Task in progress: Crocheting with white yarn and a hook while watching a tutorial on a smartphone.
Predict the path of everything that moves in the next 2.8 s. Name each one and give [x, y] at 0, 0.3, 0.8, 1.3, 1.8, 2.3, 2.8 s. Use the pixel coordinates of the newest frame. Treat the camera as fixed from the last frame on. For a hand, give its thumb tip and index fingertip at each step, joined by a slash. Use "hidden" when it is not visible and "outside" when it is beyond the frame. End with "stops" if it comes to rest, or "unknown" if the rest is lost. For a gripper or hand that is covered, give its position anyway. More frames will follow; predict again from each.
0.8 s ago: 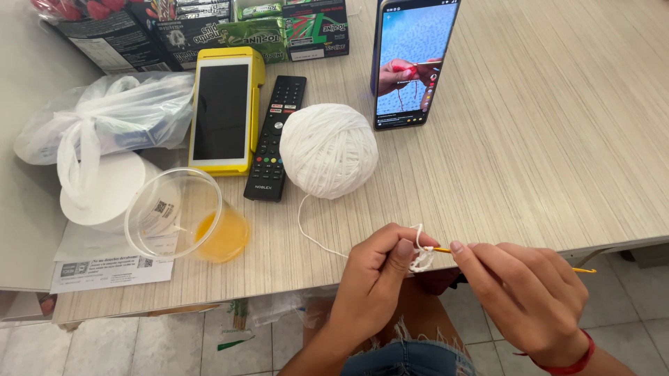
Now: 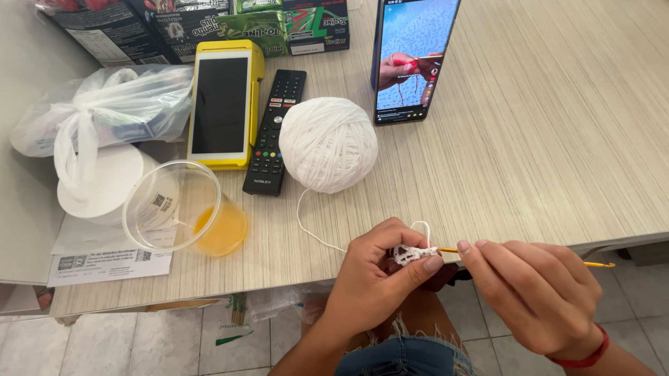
gold crochet hook: [523, 257] [526, 244] [502, 239] [448, 247] [434, 249] [430, 248] [439, 251]
small white crochet piece: [414, 254] [416, 254] [415, 256] [409, 245] [381, 230] [381, 231] [392, 233]
left hand: [439, 259]/[432, 256] [435, 257]/[437, 254] [431, 259]/[433, 256] [428, 246]/[420, 247] [408, 224]/[409, 227] [411, 221]/[409, 229] [421, 226]/[420, 232]
right hand: [478, 262]/[464, 248] [485, 256]/[468, 247] [485, 242]/[467, 248] [442, 245]/[429, 236] [431, 222]/[422, 203] [426, 118]/[417, 92] [427, 123]/[414, 92]

